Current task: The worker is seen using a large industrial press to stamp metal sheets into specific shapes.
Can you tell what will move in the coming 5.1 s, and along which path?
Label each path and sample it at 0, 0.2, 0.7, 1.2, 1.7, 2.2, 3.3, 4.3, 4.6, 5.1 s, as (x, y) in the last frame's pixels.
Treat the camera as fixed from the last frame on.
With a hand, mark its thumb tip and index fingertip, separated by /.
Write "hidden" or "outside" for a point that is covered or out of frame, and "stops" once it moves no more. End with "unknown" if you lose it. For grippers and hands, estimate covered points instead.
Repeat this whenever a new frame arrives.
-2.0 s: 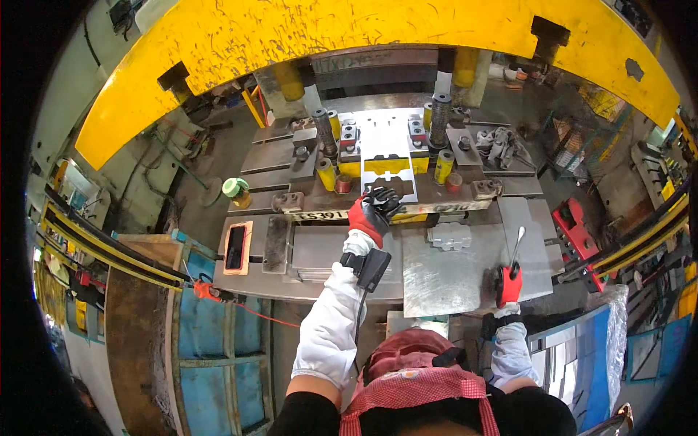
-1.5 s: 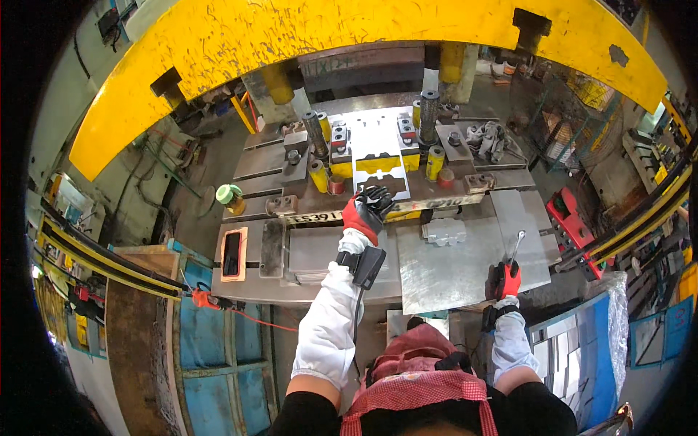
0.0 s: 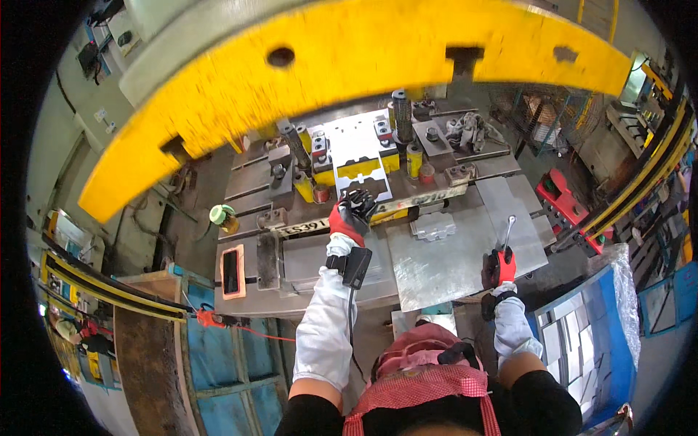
metal magnetic pickup tool: (507, 237) (511, 235) (369, 157) (460, 240) (430, 234) (382, 228) (409, 212) (402, 214) stops
rectangular metal sheet: (358, 159) (359, 160) (358, 185) (217, 372) hidden hidden hidden hidden hidden hidden
rectangular metal sheet: (322, 258) (322, 258) (322, 258) (322, 258) (322, 258) (323, 251) (358, 163) stops
small stamped metal plate: hidden hidden (350, 148) (435, 226) (430, 225) hidden hidden hidden hidden hidden
left hand: (342, 196)/(355, 192) (346, 197)/(358, 194) (339, 224)/(352, 217) (222, 420)/(225, 407) (251, 348)/(257, 337) (350, 279)/(360, 268) (347, 195)/(359, 194) (343, 197)/(356, 198) stops
right hand: (496, 251)/(497, 252) (494, 250)/(500, 242) (381, 181)/(372, 173) (474, 261)/(465, 251) (443, 258)/(435, 245) (403, 247)/(401, 244) (425, 237)/(417, 230) (418, 237)/(416, 237) stops

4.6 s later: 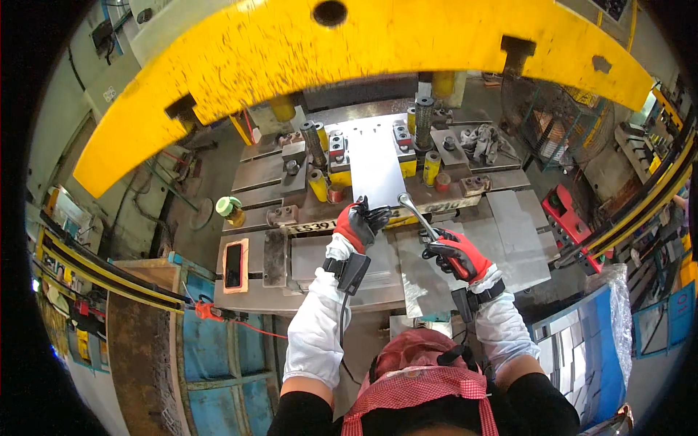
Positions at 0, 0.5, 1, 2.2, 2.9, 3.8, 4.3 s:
metal magnetic pickup tool: (421, 220) (422, 222) (420, 219) (462, 244) (500, 252) stops
rectangular metal sheet: (376, 168) (375, 167) (375, 167) (367, 154) stops
left hand: (360, 197)/(373, 199) (358, 200)/(370, 197) (365, 201)/(374, 201) (349, 174)/(364, 176) (337, 324)/(320, 300) (336, 321)/(321, 300) (334, 317)/(321, 300)
right hand: (436, 243)/(433, 245) (436, 248)/(430, 248) (433, 245)/(430, 248) (472, 264)/(465, 258) (493, 273)/(499, 263) stops

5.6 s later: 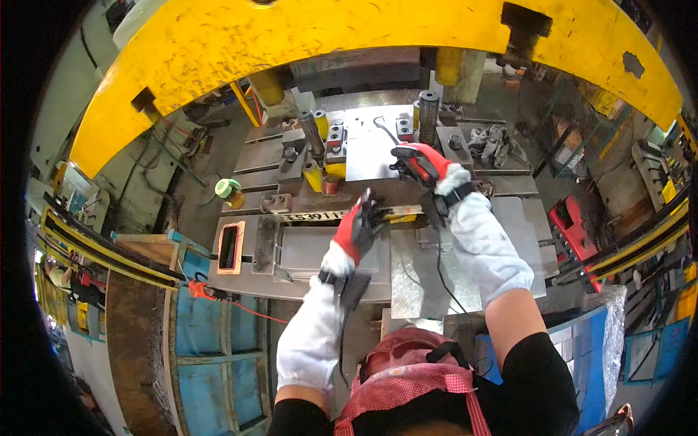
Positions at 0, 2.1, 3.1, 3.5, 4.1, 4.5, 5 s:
metal magnetic pickup tool: (393, 137) (378, 156) (507, 260) (506, 262) (507, 259) (500, 260) (384, 155)
rectangular metal sheet: (371, 148) (362, 165) (369, 158) (368, 159) (368, 160) (368, 160) (370, 183)
left hand: (357, 204)/(371, 198) (352, 203)/(374, 202) (354, 198)/(373, 197) (354, 199)/(374, 198) (355, 200)/(374, 197) (355, 197)/(376, 197) (353, 222)/(375, 222)
right hand: (396, 156)/(390, 156) (393, 172)/(394, 170) (494, 273)/(497, 277) (493, 273)/(497, 277) (492, 274)/(498, 275) (488, 281)/(495, 274) (395, 186)/(393, 184)

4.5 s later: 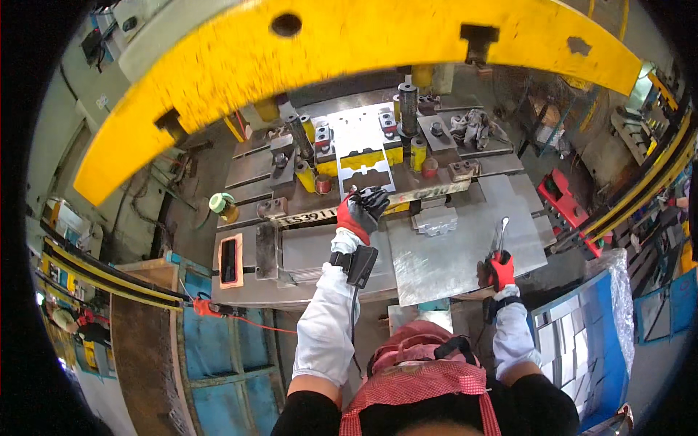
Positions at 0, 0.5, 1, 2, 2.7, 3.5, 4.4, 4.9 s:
metal magnetic pickup tool: (502, 238) (380, 142) (454, 247) (385, 228) (437, 235) (401, 199) (403, 200) (404, 204)
rectangular metal sheet: (362, 154) (367, 174) (310, 363) hidden hidden hidden hidden hidden
rectangular metal sheet: (323, 247) (323, 247) (323, 247) (323, 247) (372, 182) (361, 158) stops
small stamped metal plate: hidden (358, 134) (423, 231) hidden hidden hidden hidden hidden
left hand: (354, 187)/(375, 186) (355, 213)/(376, 210) (240, 335)/(239, 325) (364, 283)/(376, 274) (362, 216)/(368, 213) (343, 191)/(358, 192) stops
right hand: (492, 260)/(499, 252) (393, 170)/(391, 169) (470, 267)/(461, 255) (406, 242)/(406, 241) (456, 269)/(446, 252) (423, 229)/(420, 226) (424, 229)/(421, 224) (428, 232)/(415, 230)

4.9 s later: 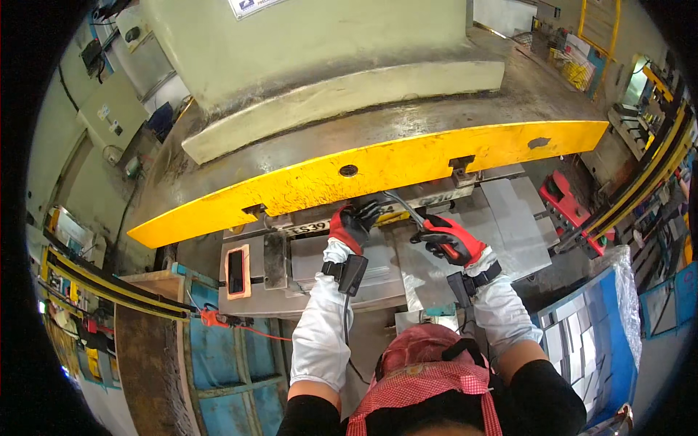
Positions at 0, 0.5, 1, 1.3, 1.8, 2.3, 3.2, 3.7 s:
metal magnetic pickup tool: (410, 211) (409, 204) (381, 136) (465, 224) (461, 237) (508, 241) stops
rectangular metal sheet: (367, 166) (367, 167) (367, 171) (368, 168) (367, 151) (364, 150) (364, 150) hidden
small stamped metal plate: hidden hidden (357, 129) (440, 215) (440, 225) stops
left hand: (348, 204)/(361, 198) (350, 202)/(363, 200) (347, 206)/(361, 204) (348, 203)/(368, 207) (350, 175)/(361, 177) (350, 287)/(341, 274) (346, 317)/(339, 298) (346, 317)/(339, 302)
right hand: (434, 238)/(421, 237) (428, 236)/(421, 235) (394, 159)/(391, 154) (481, 251)/(472, 237) (472, 259)/(466, 249) (500, 258)/(502, 254) stops

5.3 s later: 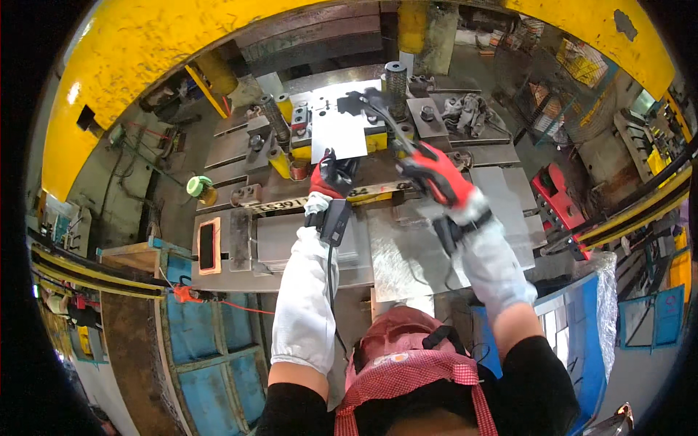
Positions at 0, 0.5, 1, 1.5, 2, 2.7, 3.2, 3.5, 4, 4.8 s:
metal magnetic pickup tool: (393, 125) (445, 230) (354, 280) (369, 141) (362, 136) (489, 235) (489, 234) (488, 236) (485, 233) (356, 142)
rectangular metal sheet: (338, 126) (288, 204) (329, 269) (353, 148) (339, 137) (345, 138) (344, 133) (346, 136) (344, 150) (341, 177)
small stamped metal plate: (359, 102) (419, 213) (419, 213) (419, 213) (419, 213) (419, 213) (419, 213) (419, 213) (419, 213) hidden
left hand: (330, 148)/(340, 142) (247, 214)/(247, 207) (300, 225)/(313, 213) (317, 203)/(339, 197) (328, 178)/(343, 170) (329, 174)/(342, 169) (326, 174)/(344, 169) (325, 173)/(342, 170) (327, 174)/(339, 169) (324, 227)/(342, 220)
right hand: (409, 158)/(399, 147) (455, 256)/(448, 240) (394, 307)/(379, 265) (387, 161)/(379, 164) (376, 155)/(380, 159) (479, 254)/(481, 252) (479, 252)/(481, 250) (477, 253)/(480, 252) (476, 253)/(477, 251) (373, 168)/(369, 166)

